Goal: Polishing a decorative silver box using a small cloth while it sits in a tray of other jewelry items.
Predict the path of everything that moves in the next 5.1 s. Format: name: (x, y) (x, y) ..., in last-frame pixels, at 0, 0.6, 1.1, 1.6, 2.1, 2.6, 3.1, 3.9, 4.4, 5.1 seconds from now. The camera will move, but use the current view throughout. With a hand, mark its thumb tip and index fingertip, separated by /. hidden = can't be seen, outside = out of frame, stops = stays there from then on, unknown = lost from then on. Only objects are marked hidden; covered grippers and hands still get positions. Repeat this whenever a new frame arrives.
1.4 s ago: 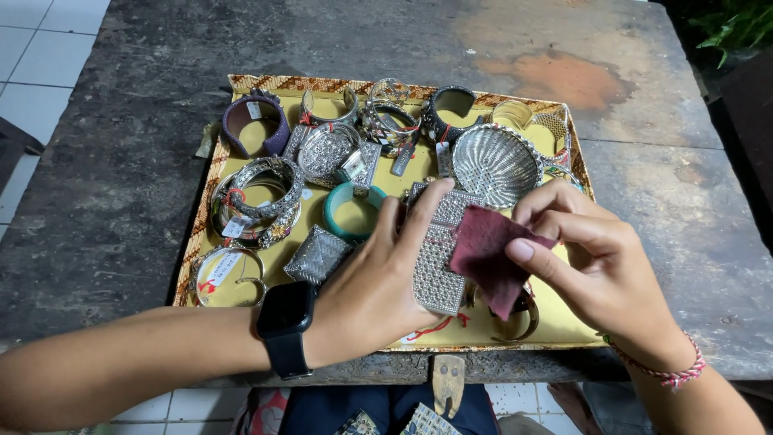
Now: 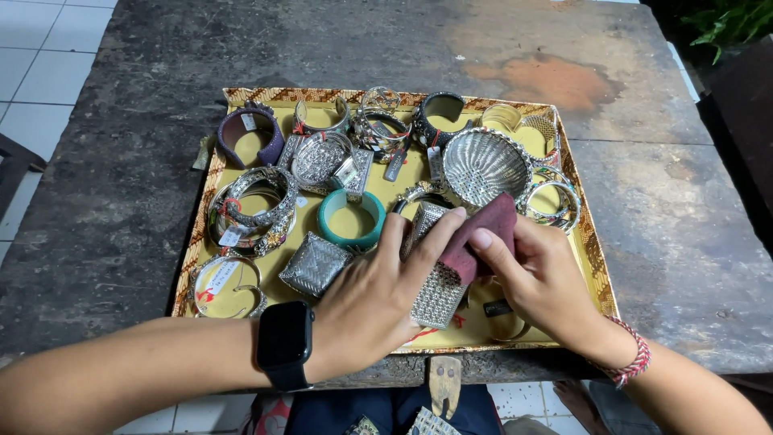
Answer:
ornate rectangular silver box: (438, 271) (437, 273) (437, 275) (438, 277) (434, 272) (440, 269) (438, 255) (446, 277) (449, 249) (449, 244)
small maroon polishing cloth: (481, 237) (479, 247) (479, 251) (475, 256) (464, 258) (464, 255) (457, 324) (459, 261) (455, 251) (448, 261)
left hand: (402, 303)/(456, 213) (397, 296)/(462, 223) (398, 306)/(456, 219) (399, 302)/(451, 227) (398, 304)/(452, 222) (413, 309)/(436, 206) (438, 302)/(408, 189) (475, 359)/(427, 206) (451, 315)/(442, 248) (444, 294)/(448, 229)
right hand: (476, 238)/(492, 261) (464, 248)/(481, 257) (461, 251)/(484, 254) (451, 259)/(491, 256) (446, 268)/(466, 250) (465, 253)/(459, 225) (451, 330)/(435, 195) (470, 249)/(449, 212) (467, 248)/(479, 199) (475, 223)/(461, 189)

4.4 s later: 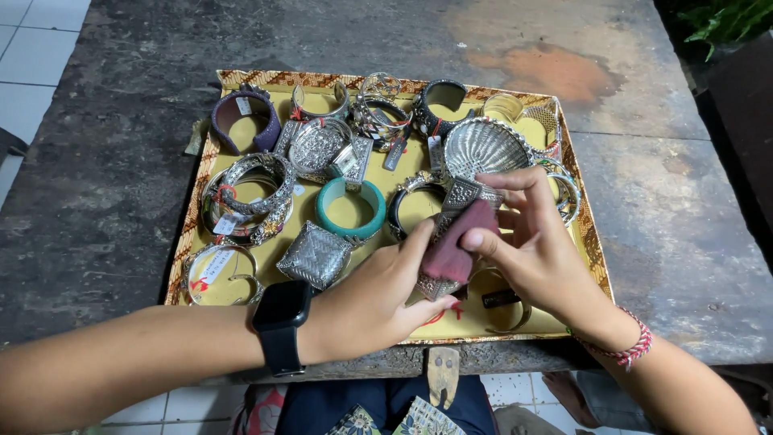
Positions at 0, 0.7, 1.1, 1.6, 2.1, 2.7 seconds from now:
small maroon polishing cloth: (460, 242) (453, 252) (457, 258) (518, 208) (485, 227) (490, 231)
left hand: (454, 305)/(447, 238) (448, 285)/(453, 219) (453, 299)/(459, 229) (449, 275)/(456, 210) (447, 296)/(430, 203) (448, 293)/(441, 209)
right hand: (472, 239)/(485, 189) (482, 213)/(467, 178) (457, 259)/(440, 215) (528, 186)/(523, 162) (475, 220)/(464, 178) (483, 222)/(467, 189)

